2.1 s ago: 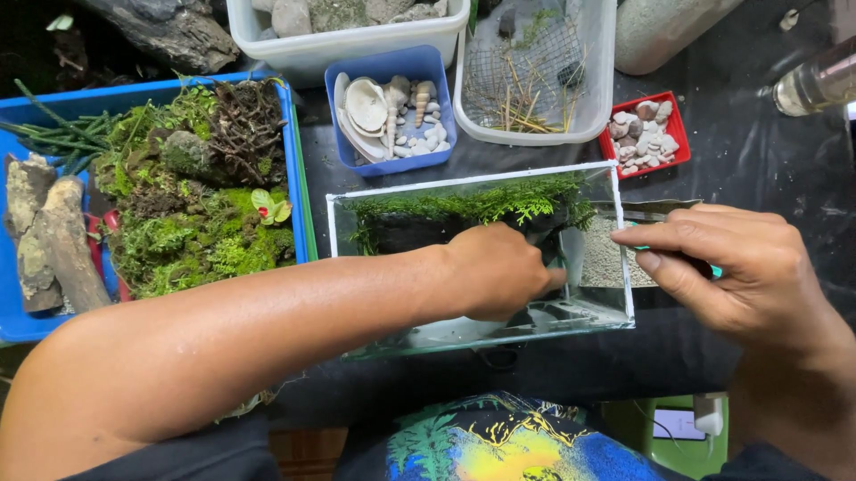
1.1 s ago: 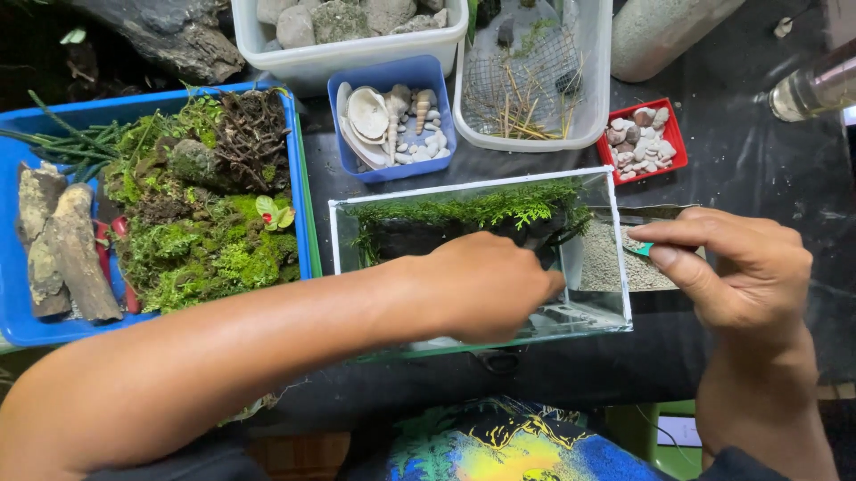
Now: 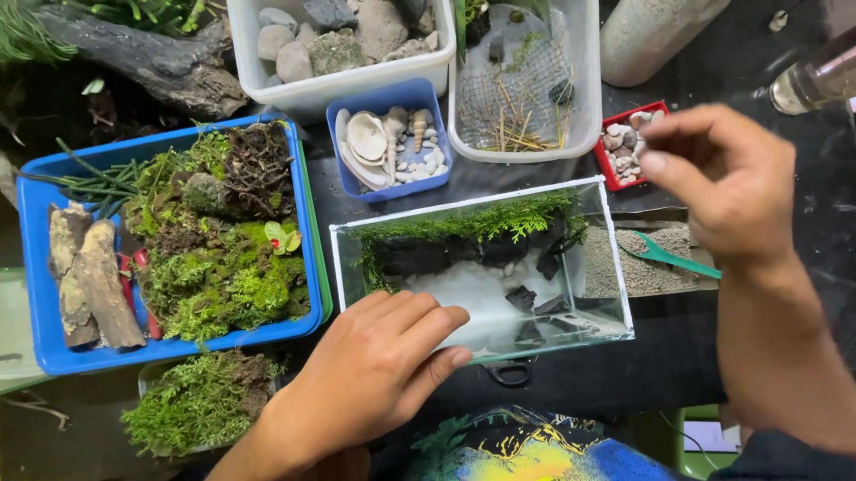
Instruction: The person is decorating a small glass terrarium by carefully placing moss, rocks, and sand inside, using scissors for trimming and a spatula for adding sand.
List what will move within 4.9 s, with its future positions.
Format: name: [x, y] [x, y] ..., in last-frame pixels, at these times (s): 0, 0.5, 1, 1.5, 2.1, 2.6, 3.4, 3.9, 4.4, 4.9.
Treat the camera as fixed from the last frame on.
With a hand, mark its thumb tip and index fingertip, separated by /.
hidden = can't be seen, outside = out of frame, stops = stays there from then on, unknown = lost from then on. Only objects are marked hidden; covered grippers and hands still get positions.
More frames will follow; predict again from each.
moss-covered stone with small plant: hidden [471, 7] [473, 2] [531, 8] [528, 236] [479, 257] [441, 284] [441, 282] stops
left hand: [467, 354]/[457, 329] [468, 348]/[458, 323] [469, 350]/[460, 319] [469, 350]/[462, 319] [496, 295]/[452, 166] [476, 291]/[446, 178] [440, 317]/[427, 203] [438, 313]/[426, 204] [445, 316]/[432, 205] [445, 316]/[435, 208]
right hand: [644, 154]/[648, 132] [489, 43]/outside [473, 37]/outside [511, 54]/outside [522, 281]/[515, 193] [487, 298]/[474, 223] [537, 307]/[533, 316] [528, 308]/[539, 312] [533, 315]/[553, 312] [529, 305]/[533, 307]

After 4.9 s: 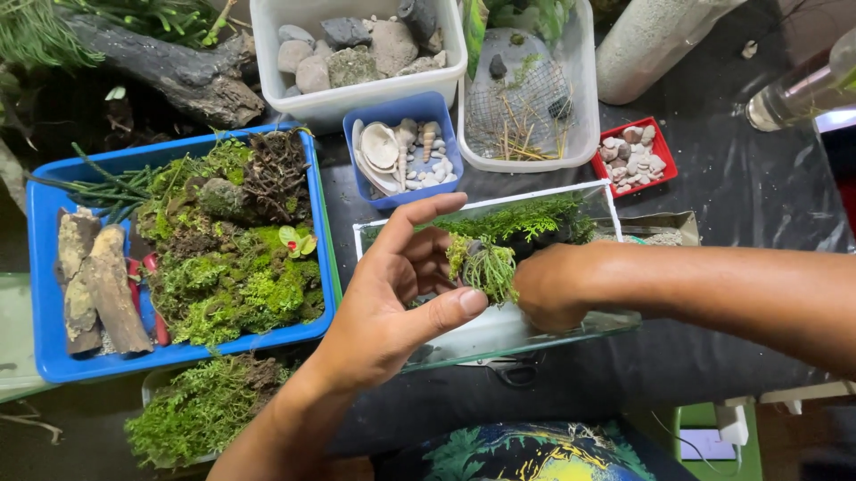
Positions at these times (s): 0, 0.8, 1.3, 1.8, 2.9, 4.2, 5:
moss-covered stone with small plant: [481, 266] [486, 272] [493, 273] [549, 286] [556, 296] stops
left hand: [480, 299]/[464, 202] [482, 303]/[468, 208] [489, 303]/[481, 226] [554, 310]/[545, 264] [556, 305]/[543, 274] [529, 299]/[556, 267] [483, 296]/[498, 273]
right hand: [539, 304]/[542, 307] [525, 302]/[518, 302] [533, 312]/[550, 307] [640, 261]/[635, 257] [627, 250]/[625, 247] [618, 250]/[610, 247] [641, 244]/[637, 240]

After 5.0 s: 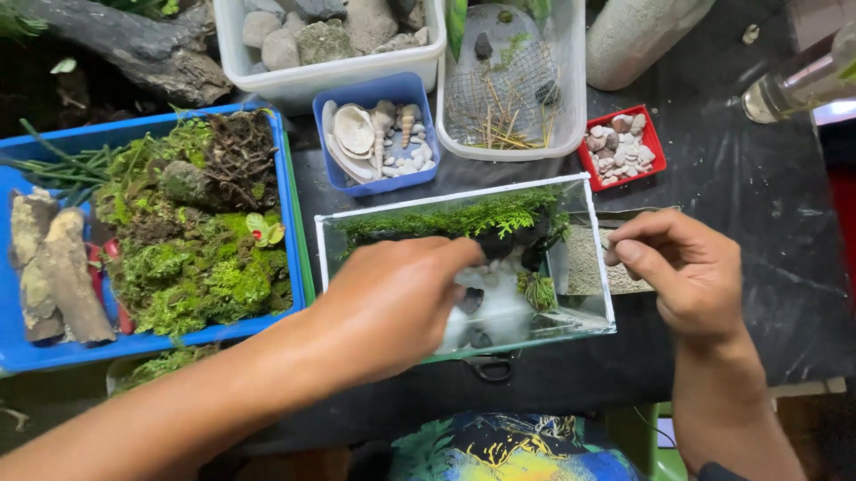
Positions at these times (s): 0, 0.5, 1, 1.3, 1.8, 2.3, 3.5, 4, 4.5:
thin dark green plant stem: hidden hidden hidden hidden hidden [116, 194] [587, 250] [568, 290] [559, 278]
left hand: [452, 295]/[469, 271] [366, 363]/[375, 345] [75, 244]/[86, 214] [25, 189]/[30, 160] [27, 185]/[30, 175] [89, 206]/[87, 196] [548, 288]/[540, 287] [493, 294]/[495, 301] [476, 312]/[527, 313]
right hand: [621, 243]/[617, 239] [555, 265]/[558, 254] [497, 294]/[490, 266] [492, 294]/[484, 267] [494, 295]/[488, 268] [498, 292]/[492, 271] [564, 277]/[565, 252] [581, 301]/[561, 286] [591, 273]/[563, 262]

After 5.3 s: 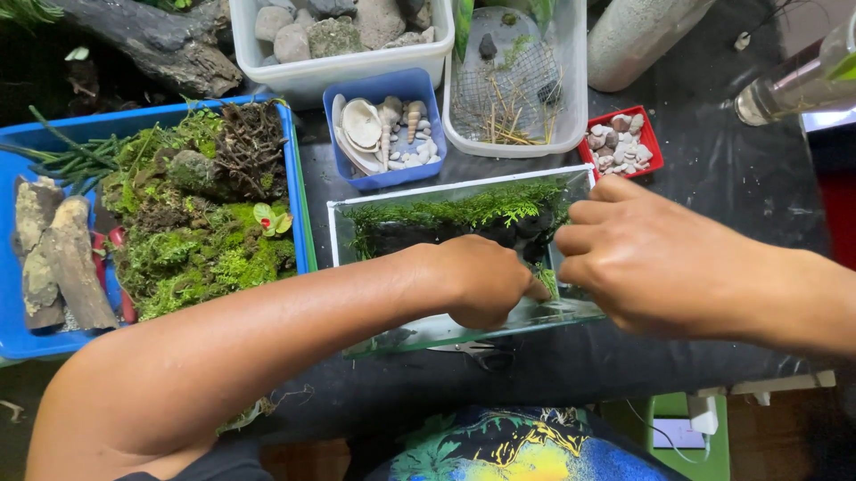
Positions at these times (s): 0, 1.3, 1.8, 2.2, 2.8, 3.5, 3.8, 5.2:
left hand: [495, 296]/[550, 301] [507, 308]/[518, 305] [495, 308]/[512, 308] [501, 304]/[497, 304] [496, 303]/[497, 301] [496, 315]/[529, 303] [495, 302]/[521, 307] [496, 303]/[520, 296]
right hand: [599, 276]/[609, 291] [583, 273]/[588, 294] [579, 279]/[583, 293] [584, 269]/[590, 290] [585, 268]/[593, 291] [621, 278]/[612, 286] [624, 255]/[582, 257] [616, 259]/[611, 256]

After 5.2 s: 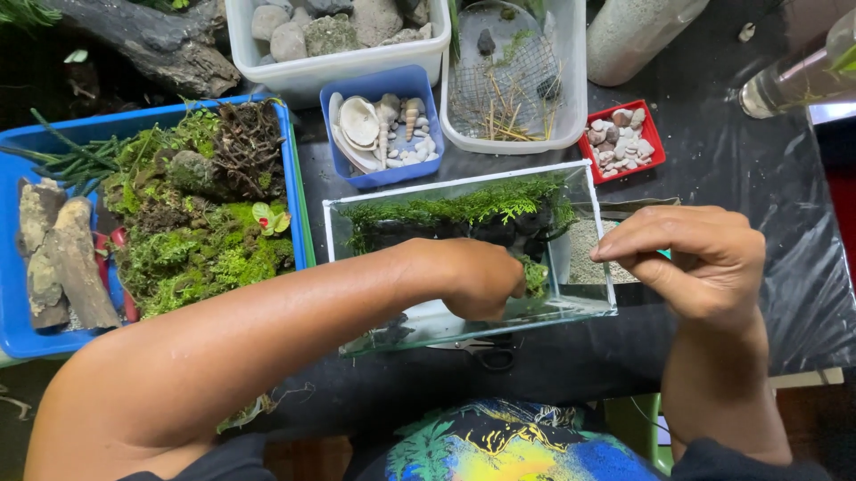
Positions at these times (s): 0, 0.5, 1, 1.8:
left hand: [493, 300]/[518, 293] [494, 278]/[513, 272] [497, 299]/[477, 303] [452, 297]/[472, 290]
right hand: [612, 256]/[607, 253] [626, 252]/[619, 252] [637, 260]/[629, 253] [674, 214]/[671, 206]

